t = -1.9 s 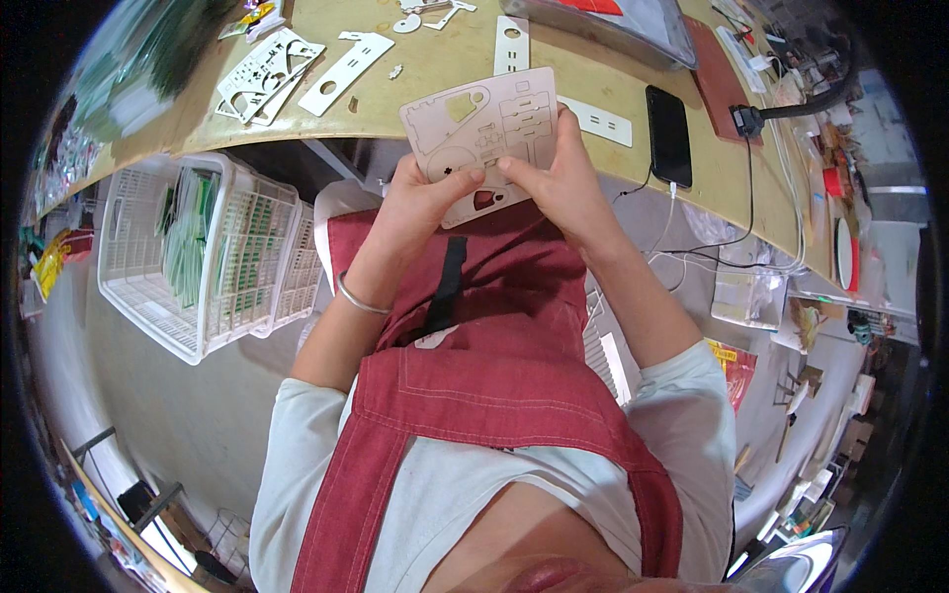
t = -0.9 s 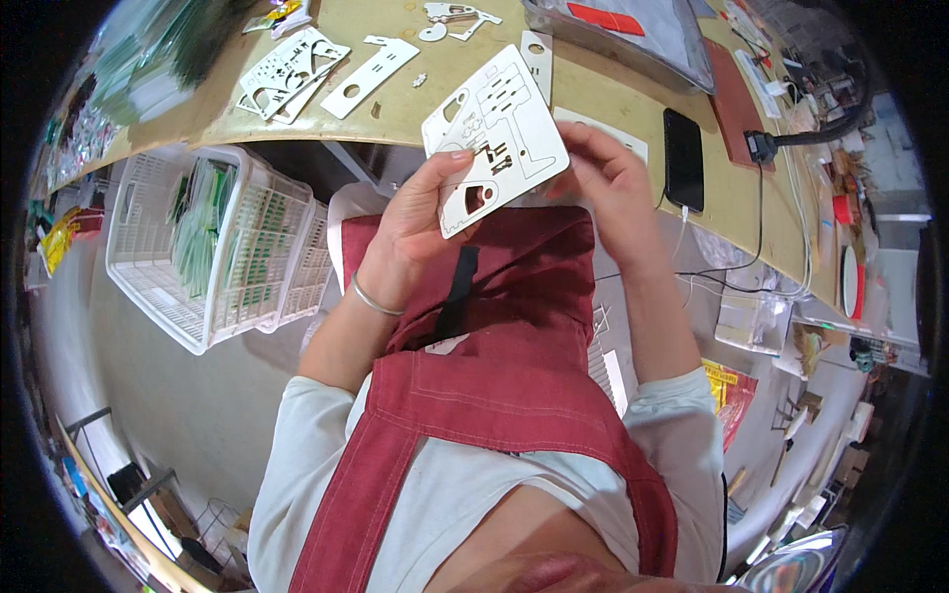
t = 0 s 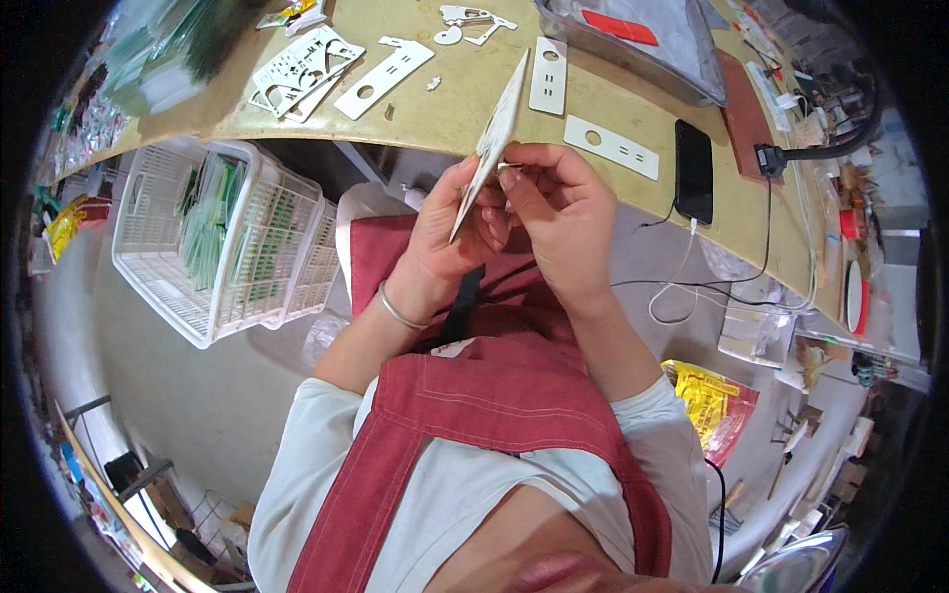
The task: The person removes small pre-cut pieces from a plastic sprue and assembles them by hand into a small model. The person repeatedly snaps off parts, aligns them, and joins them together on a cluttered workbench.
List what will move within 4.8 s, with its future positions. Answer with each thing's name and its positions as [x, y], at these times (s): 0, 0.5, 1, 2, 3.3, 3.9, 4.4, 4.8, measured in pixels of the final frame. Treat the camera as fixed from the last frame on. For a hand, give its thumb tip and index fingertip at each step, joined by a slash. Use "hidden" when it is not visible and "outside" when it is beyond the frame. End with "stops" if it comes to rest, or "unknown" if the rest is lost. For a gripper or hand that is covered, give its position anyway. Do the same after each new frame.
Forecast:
white pre-cut parts sheet: [494, 136] [492, 136] [498, 153] [495, 152] [479, 129] [481, 113] stops
round disc with cross hole: hidden hidden [443, 163] [457, 170] [440, 130] [448, 121] stops
small white slotted piece: [506, 166] [514, 173] hidden hidden [556, 154] [503, 161] stops
left hand: [465, 156]/[492, 157] [463, 157]/[499, 154] [473, 165]/[469, 132] [490, 173]/[485, 136] [446, 150]/[460, 136] [450, 144]/[457, 132] stops
right hand: [502, 176]/[504, 156] [502, 180]/[518, 147] [510, 199]/[524, 148] [551, 169]/[541, 162] [554, 170]/[556, 148] [512, 168]/[492, 139] stops

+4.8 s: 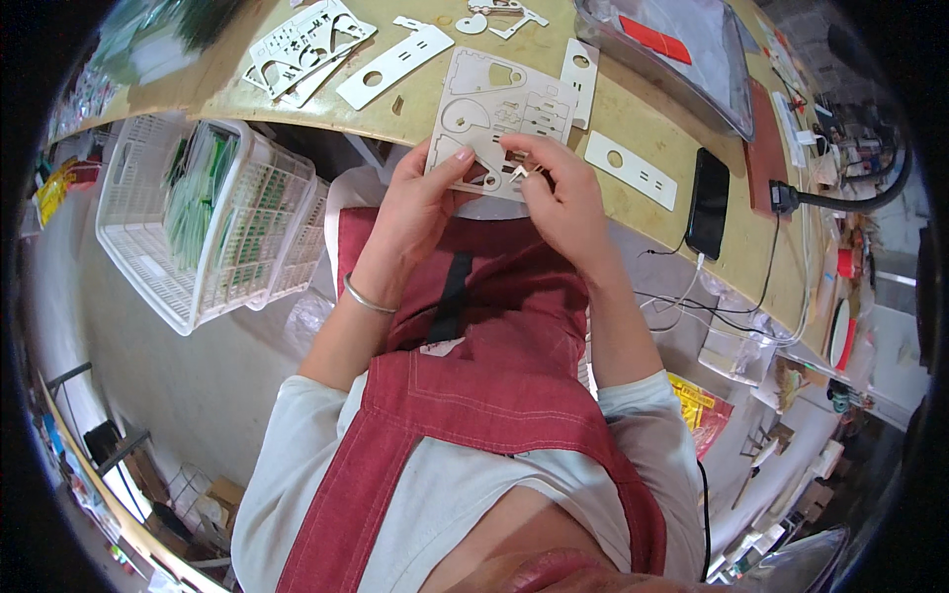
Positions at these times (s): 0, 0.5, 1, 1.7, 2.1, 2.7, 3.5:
white pre-cut parts sheet: [501, 119] [502, 123] [523, 132] [531, 140] stops
round disc with cross hole: [466, 120] [469, 115] [487, 128] [493, 139] stops
small white slotted piece: [520, 172] [528, 163] [560, 154] [524, 191] [534, 180] [520, 190] [520, 197]
small brown slotted piece: [397, 104] [397, 104] [397, 104] [397, 104] [402, 109] [504, 192] [510, 202]
left hand: [465, 148]/[475, 135] [475, 141]/[479, 131] [475, 124]/[451, 95] [519, 207]/[522, 200] [398, 113]/[385, 101] [489, 183]/[487, 198] [501, 190]/[492, 213]
right hand: [529, 176]/[510, 144] [536, 164]/[517, 137] [553, 169]/[552, 139] [527, 204]/[531, 180] [546, 189]/[537, 176] [541, 195]/[532, 178] [538, 203]/[527, 186]

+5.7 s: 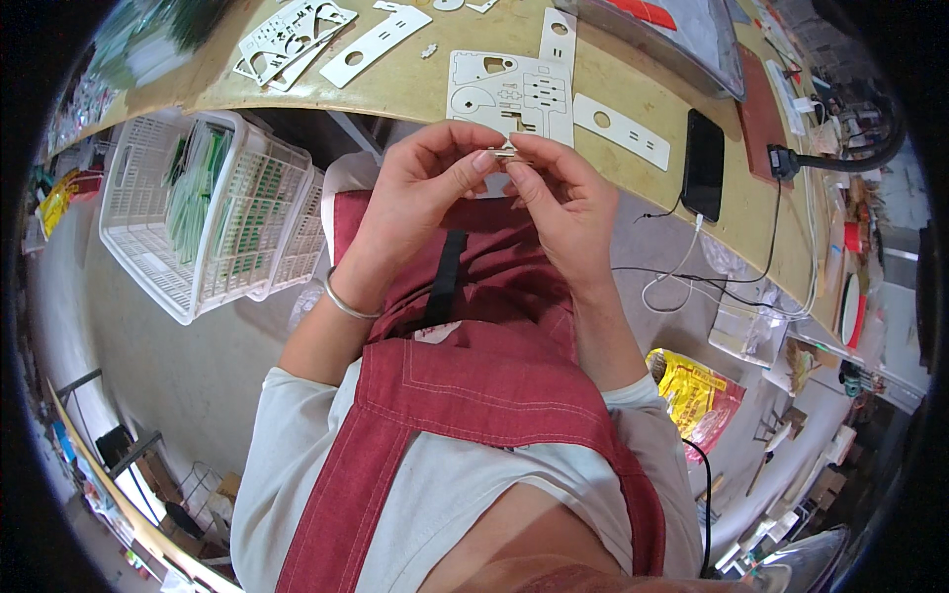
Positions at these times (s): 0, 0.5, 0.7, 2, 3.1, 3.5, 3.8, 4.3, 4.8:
white pre-cut parts sheet: [510, 98] [510, 98] [510, 98] [518, 123] stops
round disc with cross hole: [473, 104] [473, 104] [473, 104] [485, 128] [483, 132] [484, 128] [487, 125] [484, 121] [491, 136]
small white slotted piece: [507, 151] [503, 154] [517, 157] [540, 138] [552, 143] [561, 139] [560, 140] [549, 138] [551, 134]
small brown slotted piece: [500, 153] [496, 153] [514, 156] [538, 138] [550, 143] [560, 141] [559, 141] [548, 140] [549, 136]
left hand: [489, 157]/[498, 144] [487, 159]/[496, 142] [448, 142]/[445, 131] [474, 134]/[479, 134] [474, 146]/[459, 119] [477, 144]/[483, 109] [463, 142]/[485, 106] [474, 129]/[484, 106] [486, 123]/[500, 118]
right hand: [514, 167]/[511, 143] [511, 169]/[509, 148] [522, 168]/[523, 151] [545, 148]/[549, 135] [553, 157]/[559, 145] [564, 153]/[567, 139] [561, 153]/[567, 139] [552, 152]/[556, 140] [555, 146]/[556, 132]

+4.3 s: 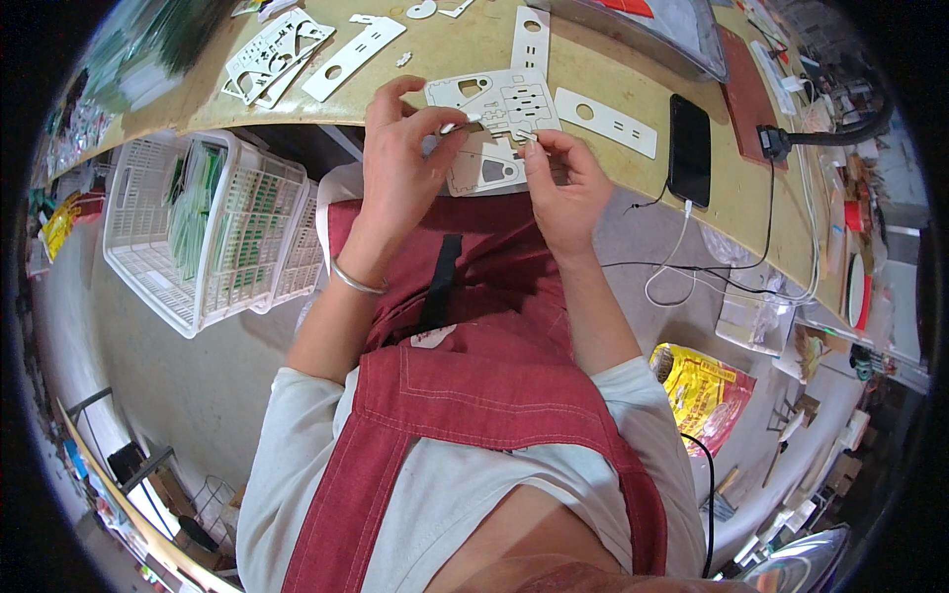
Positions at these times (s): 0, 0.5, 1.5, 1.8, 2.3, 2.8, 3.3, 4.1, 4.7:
round disc with cross hole: [458, 123] [464, 137] [474, 151] [486, 151] [490, 179] [454, 163] [452, 167] [465, 156] [469, 170]
small white slotted piece: [526, 135] [527, 130] [527, 150] [498, 156] [503, 176] [470, 169] [464, 176] [480, 172] [495, 172]
small brown slotted piece: [523, 136] [524, 132] [524, 150] [496, 158] [502, 178] [469, 171] [472, 172] [479, 173] [494, 173]
left hand: [451, 132]/[458, 108] [459, 125]/[474, 118] [455, 135]/[460, 125] [466, 146]/[469, 138] [449, 147]/[461, 159] [454, 165]/[456, 172] [454, 171]/[438, 192] [428, 152]/[441, 155] [451, 186]/[443, 196]
right hand: [530, 149]/[533, 136] [532, 142]/[533, 128] [540, 160]/[536, 148] [508, 169]/[507, 156] [512, 180]/[513, 171] [489, 177]/[490, 169] [480, 190]/[480, 175] [493, 179]/[496, 169] [506, 182]/[512, 172]

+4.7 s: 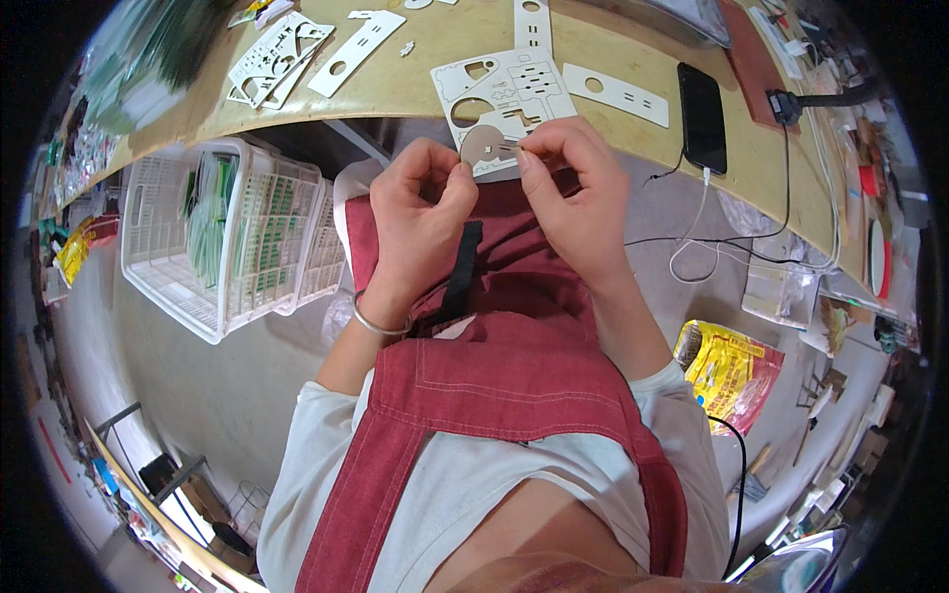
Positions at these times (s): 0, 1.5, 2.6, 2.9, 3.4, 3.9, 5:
round disc with cross hole: [483, 148] [492, 155] [485, 171] [488, 172] [488, 164] [463, 143] [480, 159]
small white slotted piece: [510, 148] [510, 160] [502, 169] [504, 172] [504, 167] [521, 163] [494, 167]
small brown slotted piece: [509, 150] hidden [501, 170] [503, 173] [503, 167] hidden hidden
left hand: [467, 166]/[460, 177] [481, 186]/[474, 182] [486, 201]/[483, 190] [486, 205]/[483, 190] [492, 180]/[482, 172] [460, 156]/[450, 146] [472, 172]/[459, 172]
right hand: [522, 158]/[527, 147] [519, 158]/[520, 167] [504, 181]/[513, 177] [505, 181]/[510, 180] [501, 175]/[512, 178] [526, 170]/[529, 178] [501, 183]/[506, 174]

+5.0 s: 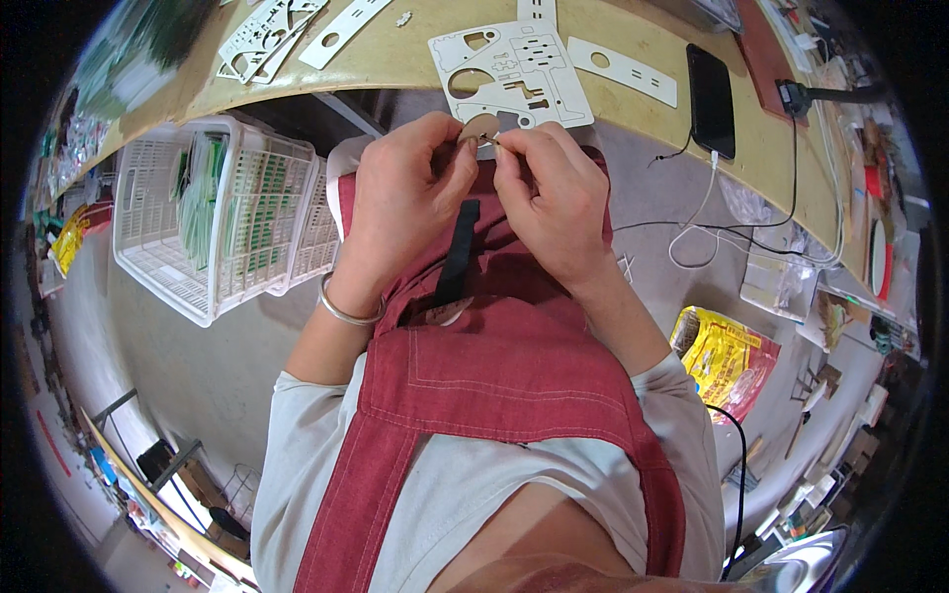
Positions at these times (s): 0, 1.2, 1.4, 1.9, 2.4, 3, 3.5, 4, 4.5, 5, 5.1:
round disc with cross hole: [479, 130] [480, 137] [482, 138] [483, 143] [478, 133] [542, 130] [518, 146] [501, 162] [494, 164] stops
small white slotted piece: [494, 139] [490, 143] [491, 145] hidden hidden [413, 191] [435, 158] [480, 166] [474, 167] stops
small brown slotted piece: hidden hidden hidden hidden hidden [413, 193] [435, 161] [478, 167] [472, 168] stops
left hand: [470, 144]/[456, 144] [476, 157]/[466, 153] [477, 161]/[467, 156] [480, 166]/[467, 166] [480, 157]/[463, 155] [405, 182]/[412, 162] [422, 161]/[439, 138] [468, 177]/[474, 156] stops
right hand: [501, 156]/[507, 147] [497, 153]/[502, 148] [497, 155]/[503, 148] [495, 162]/[497, 151] [499, 146]/[501, 136] [542, 145]/[535, 132] [526, 155]/[517, 144] [509, 166]/[503, 155] [504, 169]/[497, 161] stops

